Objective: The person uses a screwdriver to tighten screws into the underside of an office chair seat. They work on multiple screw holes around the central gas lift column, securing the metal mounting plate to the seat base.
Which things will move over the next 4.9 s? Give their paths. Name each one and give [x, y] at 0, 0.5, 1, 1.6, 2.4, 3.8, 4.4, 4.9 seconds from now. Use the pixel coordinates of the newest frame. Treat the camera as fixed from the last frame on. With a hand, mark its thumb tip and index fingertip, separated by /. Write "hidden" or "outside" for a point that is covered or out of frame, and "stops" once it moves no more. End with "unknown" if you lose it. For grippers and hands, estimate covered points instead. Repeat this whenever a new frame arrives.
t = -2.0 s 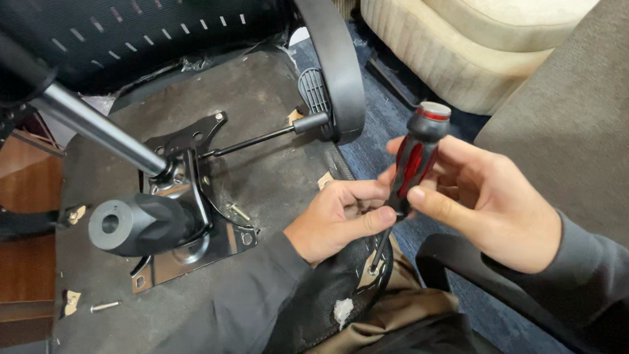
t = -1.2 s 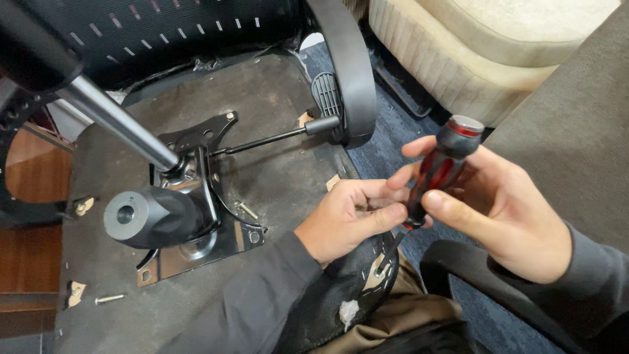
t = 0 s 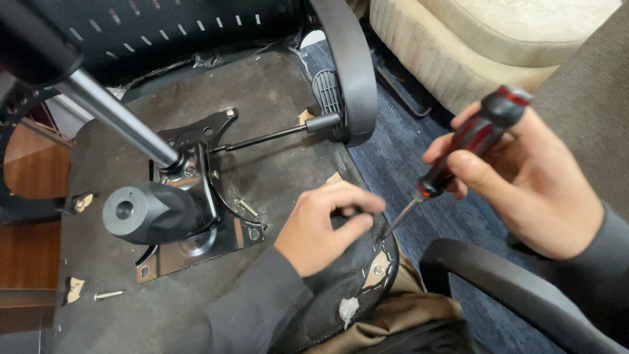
red and black screwdriver: [455, 157] [468, 186] [465, 195] [456, 199] [439, 194] [438, 184] [432, 181] [434, 186]
left hand: [366, 224]/[378, 209] [372, 264]/[375, 258] [372, 265]/[376, 261] [405, 243]/[412, 203] [416, 251]/[423, 215] [420, 232]/[418, 205] [406, 221]/[412, 205] [413, 236]/[410, 200]
right hand: [459, 163]/[460, 126] [468, 198]/[471, 158] [464, 211]/[470, 170] [433, 222]/[456, 168] [428, 222]/[432, 176] [429, 211]/[428, 169] [438, 206]/[427, 159] [427, 207]/[426, 171]

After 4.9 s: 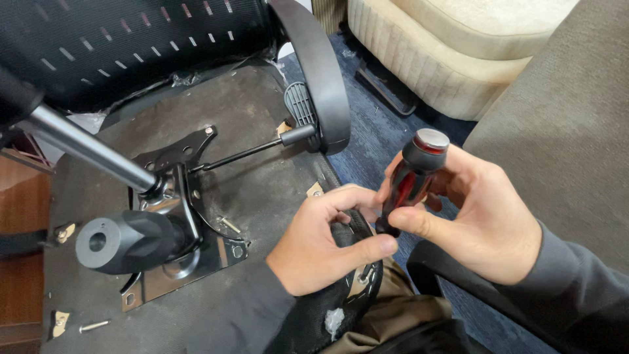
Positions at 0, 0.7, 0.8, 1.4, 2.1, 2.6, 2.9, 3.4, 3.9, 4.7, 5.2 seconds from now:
red and black screwdriver: [403, 197] [394, 190] [392, 189] [394, 193] [392, 191] [380, 192] [388, 187] [389, 192] [392, 193] [387, 193] [385, 189]
left hand: [386, 247]/[383, 210] [378, 231]/[382, 207] [379, 232]/[380, 217] [383, 237]/[386, 204] [383, 251]/[375, 223] [377, 237]/[371, 214] [372, 226]/[379, 205] [384, 254]/[384, 211] [388, 246]/[376, 223] [386, 243]/[379, 206] [381, 237]/[374, 216]
right hand: [396, 218]/[394, 182] [406, 215]/[392, 161] [399, 212]/[388, 161] [377, 217]/[387, 163] [383, 218]/[380, 177] [380, 224]/[370, 187] [393, 212]/[376, 178] [381, 218]/[375, 179] [371, 219]/[373, 165] [366, 219]/[373, 166] [399, 206]/[380, 168]

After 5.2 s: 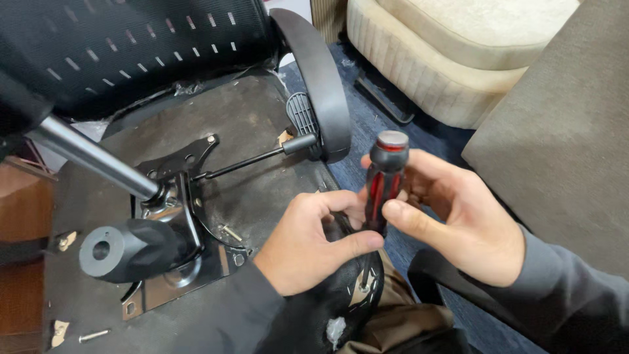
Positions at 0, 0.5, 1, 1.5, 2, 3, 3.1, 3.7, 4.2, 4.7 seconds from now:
left hand: [377, 245]/[371, 224] [377, 242]/[377, 208] [382, 254]/[380, 225] [387, 247]/[376, 223] [376, 241]/[378, 217] [387, 260]/[379, 234] [388, 248]/[368, 229] [376, 241]/[364, 238] [381, 252]/[372, 232] [384, 245]/[378, 210]
right hand: [394, 215]/[376, 176] [385, 220]/[375, 180] [358, 222]/[363, 183] [366, 219]/[362, 175] [380, 218]/[361, 164] [372, 237]/[360, 205] [368, 237]/[359, 199] [379, 222]/[355, 183] [371, 228]/[361, 171] [362, 229]/[356, 182]

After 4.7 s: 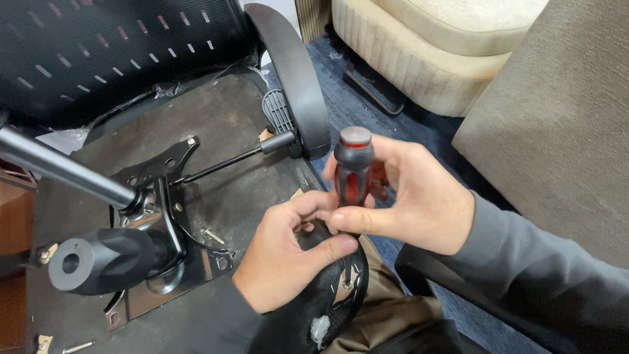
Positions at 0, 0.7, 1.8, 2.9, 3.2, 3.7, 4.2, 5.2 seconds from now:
red and black screwdriver: [352, 193] [340, 189] [338, 189] [335, 187] [333, 188] [326, 184] [333, 185] [332, 187]
left hand: [357, 242]/[353, 206] [350, 247]/[344, 213] [344, 237]/[349, 213] [341, 234]/[334, 217] [339, 231]/[335, 207] [337, 228]/[332, 208] [338, 228]/[339, 209] [338, 235]/[340, 213]
right hand: [333, 227]/[328, 180] [345, 218]/[323, 164] [337, 213]/[314, 168] [332, 208]/[315, 161] [319, 220]/[314, 159] [330, 200]/[314, 162] [335, 195]/[313, 154] [323, 217]/[315, 163]

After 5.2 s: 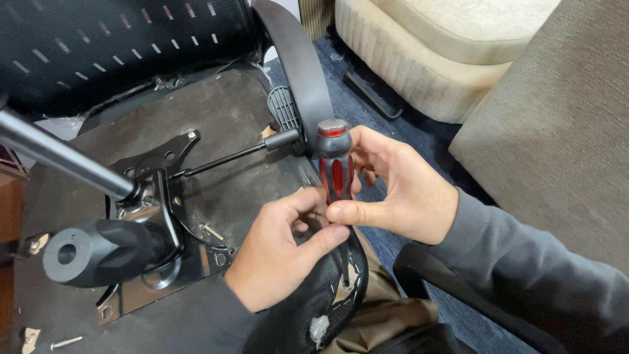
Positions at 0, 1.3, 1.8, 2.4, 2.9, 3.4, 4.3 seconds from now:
red and black screwdriver: [337, 186] [375, 194] [388, 202] [389, 202] [384, 211] [373, 214] [364, 218]
left hand: [341, 234]/[343, 213] [332, 285]/[338, 270] [334, 296]/[343, 287] [330, 297]/[346, 281] [328, 296]/[342, 285] [342, 278]/[340, 225] [353, 259]/[356, 224]
right hand: [329, 216]/[321, 160] [374, 202]/[369, 155] [388, 210]/[388, 163] [382, 210]/[391, 163] [376, 225]/[385, 171] [349, 242]/[382, 169] [351, 252]/[350, 193]

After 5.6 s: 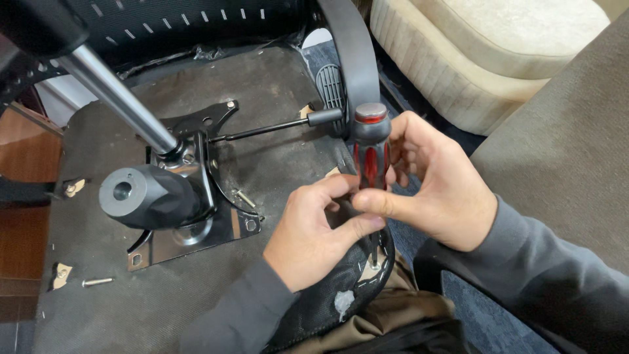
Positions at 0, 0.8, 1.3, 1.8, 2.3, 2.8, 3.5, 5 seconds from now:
red and black screwdriver: [371, 173] [409, 174] [420, 173] [409, 166] [413, 169] [418, 168] [413, 174] [419, 170]
left hand: [382, 222]/[378, 191] [401, 225]/[405, 187] [420, 222]/[411, 196] [404, 214]/[401, 188] [401, 219]/[404, 195] [400, 215]/[408, 189] [404, 218]/[406, 184] [406, 215]/[416, 200]
right hand: [349, 203]/[362, 147] [388, 201]/[393, 151] [398, 202]/[402, 156] [413, 192]/[410, 135] [427, 190]/[399, 147] [425, 192]/[400, 145] [404, 203]/[398, 144] [414, 195]/[400, 152]

